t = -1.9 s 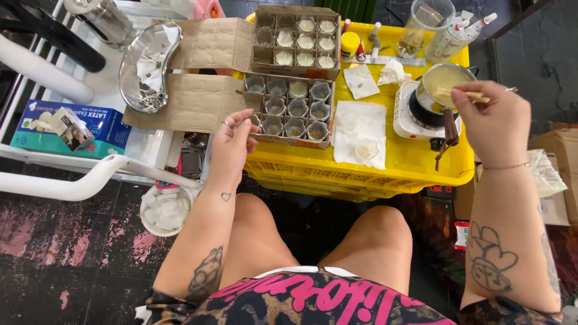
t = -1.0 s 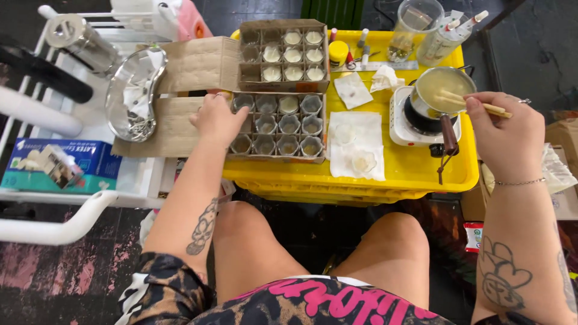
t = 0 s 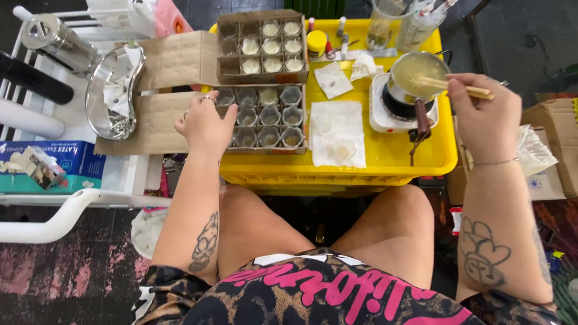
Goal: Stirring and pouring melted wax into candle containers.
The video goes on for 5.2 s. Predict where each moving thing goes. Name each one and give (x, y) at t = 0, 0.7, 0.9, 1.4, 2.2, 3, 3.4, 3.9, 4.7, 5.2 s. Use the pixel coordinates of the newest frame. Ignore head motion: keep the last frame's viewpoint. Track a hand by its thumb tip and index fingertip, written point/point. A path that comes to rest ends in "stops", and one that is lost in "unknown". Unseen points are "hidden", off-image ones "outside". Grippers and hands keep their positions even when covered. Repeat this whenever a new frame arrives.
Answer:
wooden chopstick: (453, 86) (458, 83) (454, 83) (462, 84) (469, 91) (465, 73) (453, 52) (465, 70) (442, 93) (452, 75)
wooden chopstick: (454, 89) (459, 87) (456, 86) (463, 87) (469, 94) (466, 77) (457, 54) (425, 45) (415, 40) (423, 41)
left hand: (233, 108)/(215, 95) (290, 125)/(282, 111) (314, 129)/(305, 114) (404, 123)/(411, 139) (419, 127)/(419, 125) (414, 101)/(409, 95) (439, 64)/(446, 53) (429, 50)/(431, 41) (422, 43)/(420, 37) (434, 42)/(425, 36)
right hand: (453, 84)/(451, 84) (452, 77)/(455, 79) (448, 81)/(451, 81) (457, 82)/(458, 84) (473, 94)/(469, 86) (467, 74)/(479, 56) (441, 62)/(447, 50) (462, 73)/(471, 67) (444, 102)/(445, 103) (450, 87)/(452, 87)

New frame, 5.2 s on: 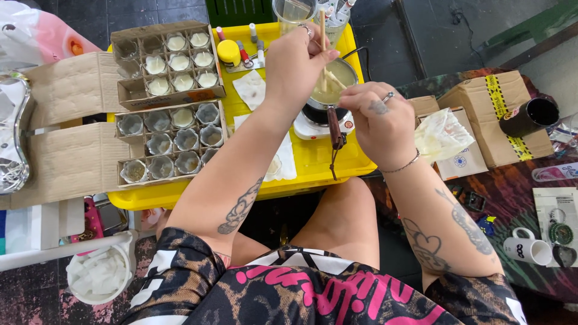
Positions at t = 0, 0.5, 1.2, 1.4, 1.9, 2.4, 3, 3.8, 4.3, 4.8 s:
wooden chopstick: (348, 89) (337, 111) (337, 101) (335, 111) (358, 85) (345, 101) (355, 90) (361, 79) (356, 86) (365, 76)
left hand: (335, 51)/(324, 45) (334, 45)/(317, 43) (345, 49)/(327, 39) (340, 46)/(323, 37) (337, 40)/(322, 37) (332, 34)/(316, 31) (347, 33)/(331, 30) (334, 37)/(317, 37) (332, 33)/(315, 36) (329, 39)/(313, 39)
right hand: (350, 101)/(348, 103) (352, 131)/(337, 132) (349, 121)/(334, 122) (348, 131)/(337, 132) (361, 99)/(364, 102) (357, 113)/(348, 117) (363, 99)/(362, 108) (364, 82)/(370, 89) (358, 87)/(366, 95) (370, 73)/(382, 82)

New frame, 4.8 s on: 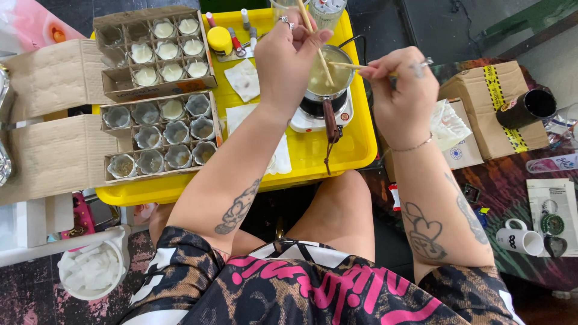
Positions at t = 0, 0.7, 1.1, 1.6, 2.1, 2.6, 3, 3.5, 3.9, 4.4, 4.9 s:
wooden chopstick: (365, 68) (357, 78) (368, 62) (347, 77) (369, 68) (358, 84) (369, 85) (358, 78) (364, 94) (368, 82) (351, 90)
wooden chopstick: (315, 42) (302, 36) (301, 41) (311, 42) (304, 40) (307, 41) (306, 40) (311, 40) (304, 41) (300, 38) (303, 50)
left hand: (327, 29)/(310, 28) (313, 25)/(298, 25) (309, 27)/(295, 29) (323, 28)/(305, 30) (311, 24)/(298, 27) (313, 26)/(303, 28) (309, 19)/(298, 22) (312, 25)/(309, 20) (306, 21)/(300, 18) (302, 24)/(296, 22) (309, 53)/(312, 42)
right hand: (370, 65)/(382, 74) (366, 74)/(376, 85) (375, 57)/(390, 69) (343, 74)/(353, 84) (384, 66)/(397, 75) (366, 85)/(381, 99) (383, 84)/(395, 97) (371, 80)/(380, 94) (374, 96)/(385, 109) (367, 82)/(376, 86) (359, 91)/(363, 96)

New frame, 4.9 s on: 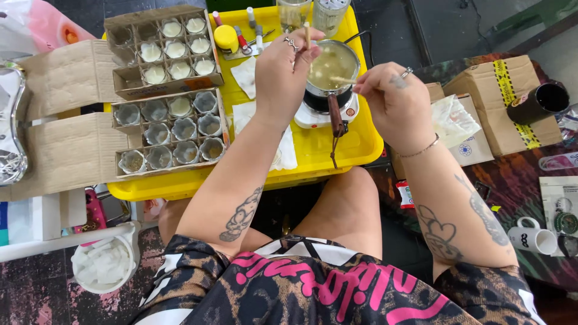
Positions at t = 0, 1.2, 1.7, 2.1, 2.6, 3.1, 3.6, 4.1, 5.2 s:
wooden chopstick: (356, 83) (349, 62) (351, 56) (345, 72) (344, 73) (370, 67) (377, 47) (363, 51) (369, 53)
wooden chopstick: (308, 43) (344, 49) (352, 60) (345, 76) (344, 77) (370, 70) (376, 51) (362, 55) (369, 57)
left hand: (314, 47)/(316, 35) (339, 64)/(319, 2) (288, 144)/(281, 123) (253, 177)/(250, 166) (254, 181)/(253, 171) (246, 184)/(244, 173) (247, 185)/(246, 174) (247, 188)/(246, 176) (244, 188)/(243, 178)
right hand: (363, 84)/(368, 88) (334, 50)/(348, 49) (336, 37)/(347, 53) (329, 77)/(339, 71) (330, 68)/(343, 71) (359, 47)/(368, 64) (379, 29)/(379, 48) (372, 24)/(370, 45) (387, 20)/(382, 45)

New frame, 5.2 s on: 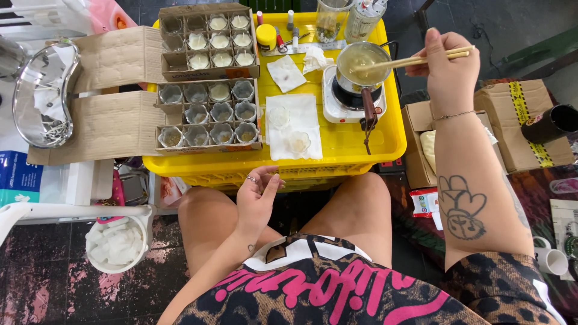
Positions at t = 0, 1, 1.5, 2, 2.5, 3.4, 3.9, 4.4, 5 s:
wooden chopstick: (411, 60) (419, 58) (416, 59) (419, 54) (412, 65) (409, 69) (410, 74) (412, 77) (405, 84)
wooden chopstick: (410, 63) (418, 62) (414, 63) (418, 58) (411, 68) (407, 73) (408, 77) (410, 80) (403, 88)
left hand: (277, 179)/(277, 169) (278, 178)/(278, 169) (277, 179)/(278, 171) (276, 180)/(277, 171) (279, 180)/(280, 171) (280, 181)/(281, 172) (279, 181)/(280, 172) (277, 180)/(278, 171) (274, 151)/(272, 132)
right hand: (432, 30)/(423, 53) (445, 28)/(435, 52) (428, 28)/(422, 53) (455, 26)/(437, 50) (442, 36)/(429, 58) (439, 48)/(427, 65) (411, 61)/(414, 71) (425, 60)/(429, 65) (406, 69)/(404, 87)

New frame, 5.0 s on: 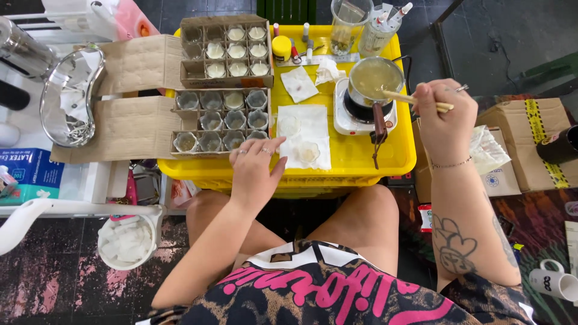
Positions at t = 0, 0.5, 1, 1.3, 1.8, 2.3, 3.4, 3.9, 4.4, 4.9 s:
small steel saucepan with brown handle: (376, 84) (376, 84) (376, 84) (376, 84) (376, 84) (376, 84) (376, 84) (380, 83) (370, 86) (343, 97)
wooden chopstick: (418, 99) (433, 95) (441, 97) (443, 98) (440, 100) (439, 102) (437, 84) (440, 87) (436, 91) (385, 96)
wooden chopstick: (416, 103) (431, 98) (439, 101) (440, 102) (437, 104) (436, 105) (435, 88) (436, 90) (433, 94) (383, 100)
small faceted glass candle cup: (289, 125) (296, 127) (309, 122) stops
small faceted glass candle cup: (309, 153) (309, 153) (309, 153) (309, 153) (309, 153) (315, 147) (318, 144) (318, 144) hidden hidden
left hand: (283, 159)/(282, 140) (293, 144)/(293, 111) (302, 137)/(313, 115) (301, 140)/(313, 117) (305, 178)/(310, 147) (317, 164)/(307, 141) (377, 115)/(390, 130) (374, 117)/(377, 127) (361, 124)/(359, 135) (330, 142)/(331, 153)
right hand: (420, 84)/(417, 101) (446, 80)/(435, 100) (460, 84)/(445, 101) (460, 85)/(445, 103) (456, 86)/(441, 107) (458, 87)/(442, 107) (458, 70)/(438, 86) (463, 72)/(440, 88) (462, 74)/(439, 95) (385, 89)/(381, 98)

